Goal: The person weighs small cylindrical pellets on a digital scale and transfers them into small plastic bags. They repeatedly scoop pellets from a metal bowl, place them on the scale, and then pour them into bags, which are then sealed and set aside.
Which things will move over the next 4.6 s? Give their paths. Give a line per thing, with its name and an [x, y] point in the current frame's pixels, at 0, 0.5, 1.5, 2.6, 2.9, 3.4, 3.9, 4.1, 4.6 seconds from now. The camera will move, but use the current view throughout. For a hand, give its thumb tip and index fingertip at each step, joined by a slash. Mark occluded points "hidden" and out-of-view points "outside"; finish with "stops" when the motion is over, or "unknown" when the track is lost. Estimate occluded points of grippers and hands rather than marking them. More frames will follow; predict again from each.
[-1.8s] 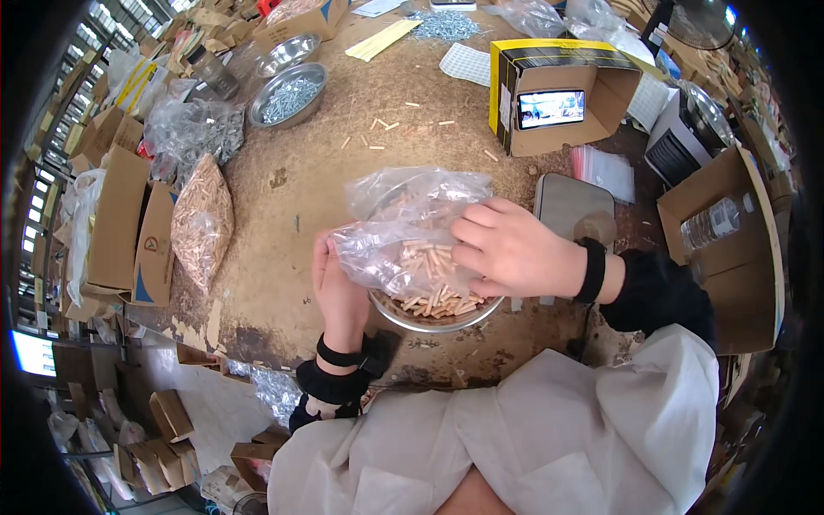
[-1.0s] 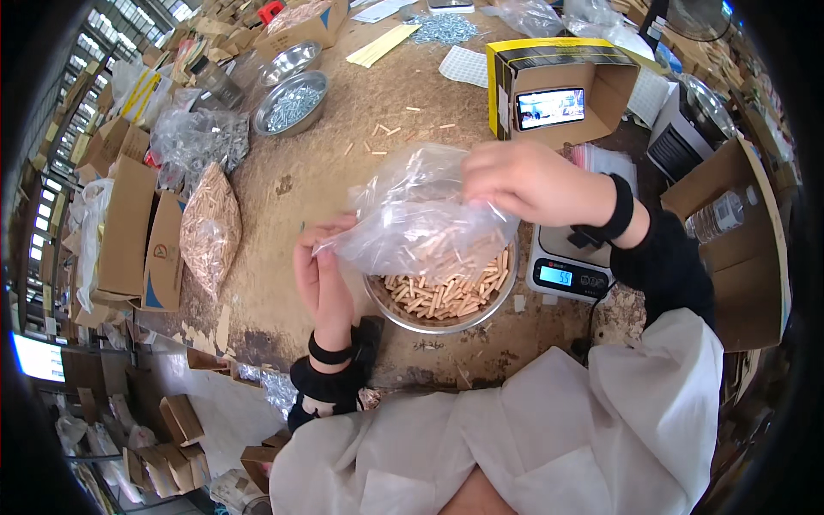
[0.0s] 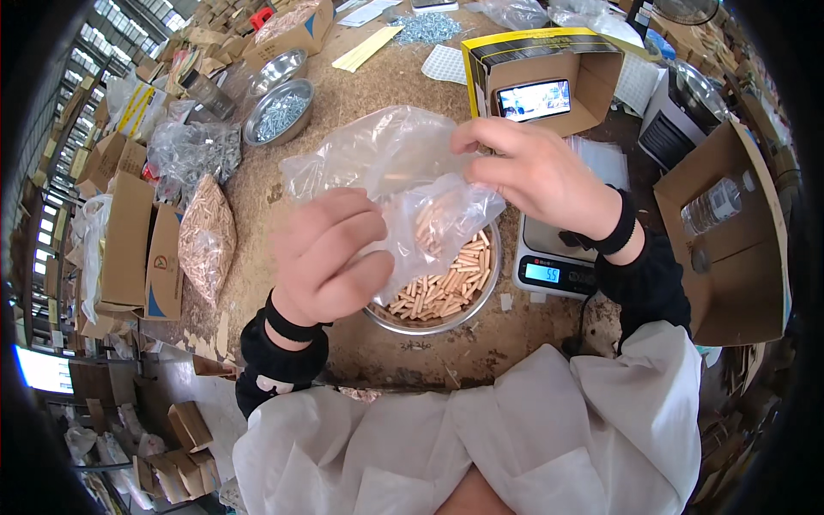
large clear plastic bag: [399, 187] [406, 209] [411, 209] [395, 193] [425, 229] [484, 213] [436, 203] [440, 212] [441, 227]
left hand: [386, 276]/[383, 255] [307, 255]/[312, 255] [350, 229]/[337, 212] [290, 208]/[291, 194] [400, 328]/[407, 326] [486, 346]/[492, 336] [356, 267]/[351, 257] [347, 254]/[356, 244] [372, 268]/[384, 204]
right hand: [491, 182]/[486, 174] [476, 170]/[478, 164] [492, 157]/[485, 154] [496, 244]/[484, 235] [476, 243]/[455, 207] [503, 149]/[468, 162] [464, 180]/[434, 193] [443, 235]/[427, 226] [450, 188]/[403, 207]

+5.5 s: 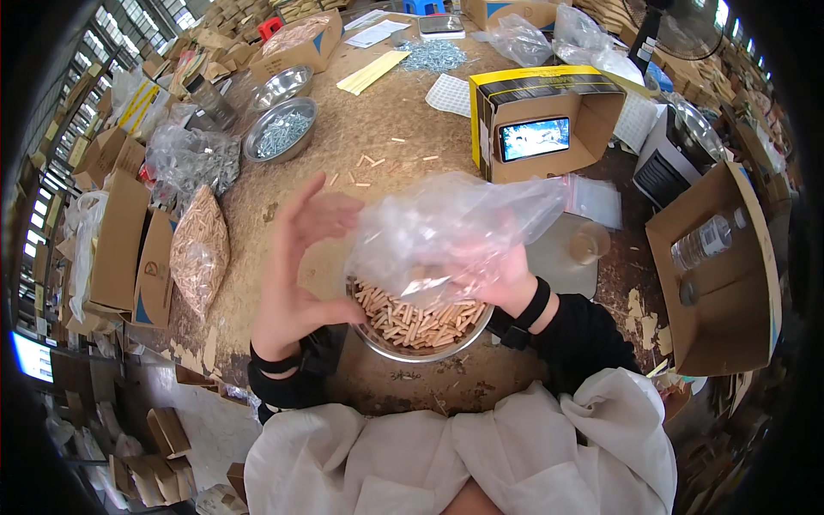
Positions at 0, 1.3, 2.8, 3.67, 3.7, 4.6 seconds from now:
large clear plastic bag: [448, 234] [332, 189] [274, 264] [538, 433] [545, 438] hidden
left hand: [378, 318]/[340, 187] [233, 206]/[231, 188] [168, 350]/[148, 317] [484, 493]/[526, 472] [480, 491]/[526, 467] [502, 407]/[513, 400]
right hand: [506, 195]/[427, 208] [462, 235]/[421, 243] [463, 327]/[450, 324] [550, 465]/[554, 454] [562, 459]/[560, 455] [548, 361]/[552, 362]

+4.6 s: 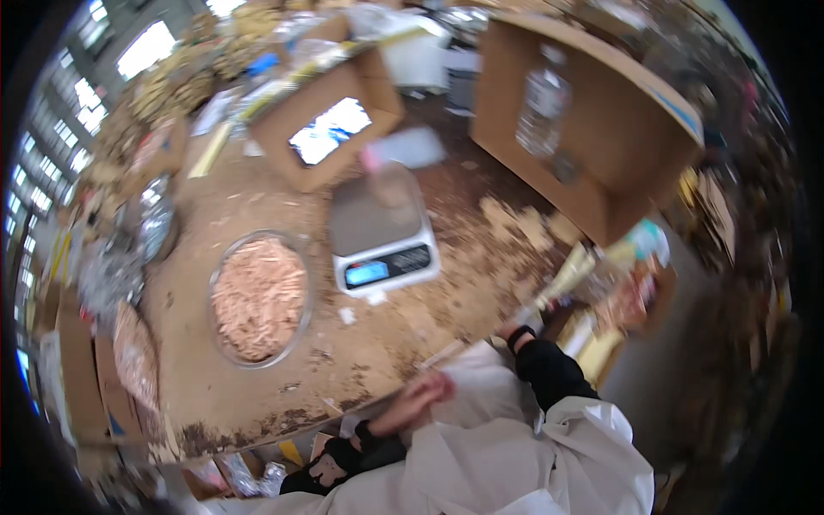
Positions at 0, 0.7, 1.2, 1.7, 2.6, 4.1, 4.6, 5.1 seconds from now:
small translucent plastic cup: [390, 187] [390, 187] [390, 187] [390, 187] [304, 204] [260, 216] [257, 250] [272, 286]
left hand: [439, 389]/[449, 378] [220, 459]/[222, 444] [228, 298]/[190, 278] [254, 245]/[223, 205] [291, 224]/[287, 212] [262, 216]/[260, 211] [158, 236]/[153, 231] [243, 318]/[234, 292]
right hand: [488, 325]/[493, 324] [508, 319]/[513, 318] [501, 274]/[487, 232] [389, 212]/[383, 145] [319, 223]/[297, 173] [264, 232]/[257, 206] [277, 268]/[252, 234] [291, 296]/[268, 275]

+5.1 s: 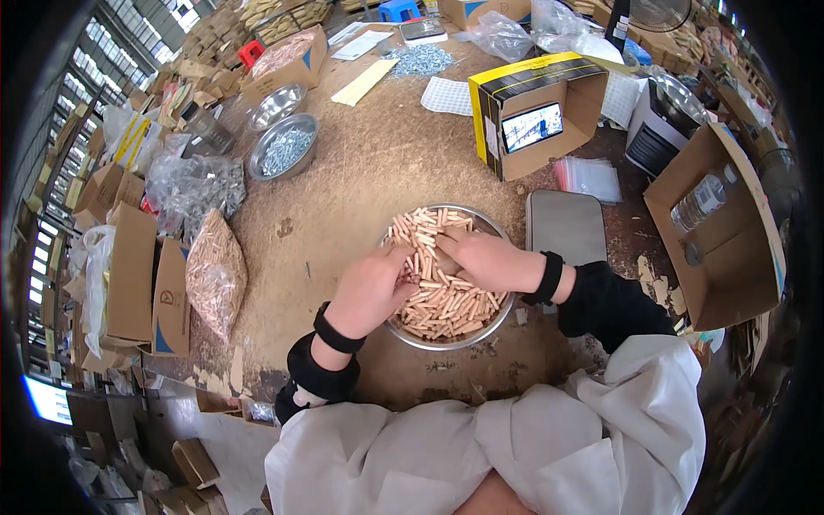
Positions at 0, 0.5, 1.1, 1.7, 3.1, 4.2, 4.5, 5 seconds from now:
small translucent plastic cup: [448, 259] [457, 262] [566, 233] stops
left hand: [413, 285]/[410, 254] [438, 275]/[446, 248] [382, 230]/[385, 175] [418, 194]/[411, 174] [401, 176]/[378, 186] [294, 339]/[311, 285] [292, 323]/[321, 291] [286, 305]/[310, 299]
right hand: [459, 273]/[441, 245] [458, 286]/[433, 239] [566, 258]/[564, 209] [612, 238]/[640, 173] [571, 227]/[579, 222] [521, 259]/[531, 247] [488, 262]/[492, 252] [605, 181]/[602, 172]

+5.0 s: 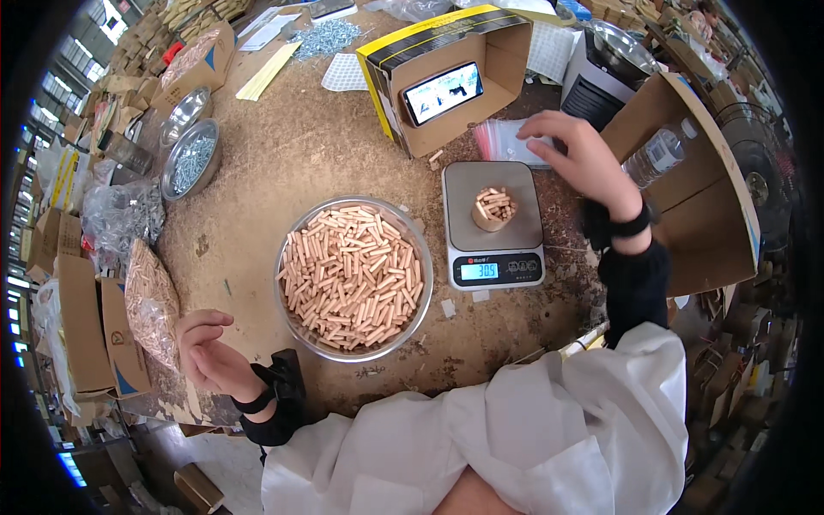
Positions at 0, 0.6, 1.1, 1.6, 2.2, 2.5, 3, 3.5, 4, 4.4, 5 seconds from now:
small clear zip bag: hidden [517, 141] [522, 142] [470, 282] [471, 320] [454, 311] [465, 333] [475, 346] [449, 326] [476, 384] [473, 366]
left hand: [192, 345]/[217, 331] [241, 342]/[262, 341] [452, 343]/[458, 323] [454, 325]/[460, 310] [468, 358]/[478, 348] [465, 347]/[469, 329] [483, 377]/[472, 367] [469, 383]/[449, 372] [430, 338]/[439, 334] [485, 382]/[475, 354] [489, 385]/[498, 327]
right hand: [532, 146]/[527, 136] [535, 156]/[542, 160] [554, 148]/[556, 151] [518, 270]/[533, 260] [453, 150]/[451, 143] [451, 160]/[452, 150] [414, 171]/[405, 147] [463, 35]/[436, 13] [459, 38]/[442, 9] [486, 355]/[459, 361] [490, 351]/[473, 349]

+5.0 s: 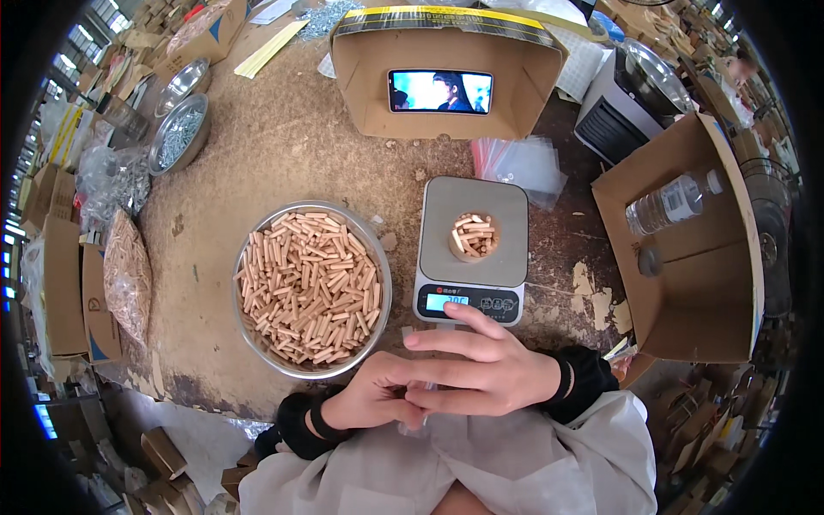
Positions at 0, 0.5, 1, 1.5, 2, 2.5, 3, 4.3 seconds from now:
small translucent plastic cup: [474, 237] [474, 237] [474, 237] [474, 237] [435, 311] [428, 373] [474, 331] [483, 223]
small clear zip bag: [417, 409] [417, 410] [418, 391] [372, 343] [394, 333] [409, 373] [406, 366] [398, 365]
left hand: [433, 430]/[454, 371] [427, 388]/[435, 396] [435, 424]/[445, 347] [399, 358]/[401, 325] [419, 344]/[410, 306] [445, 386]/[446, 337] [436, 382]/[436, 353] [427, 380]/[425, 359]
right hand: [438, 399]/[419, 396] [439, 398]/[433, 395] [446, 399]/[444, 396] [487, 266]/[529, 175] [445, 333]/[429, 247] [440, 394]/[399, 329] [499, 345]/[456, 259] [490, 235]/[500, 170]

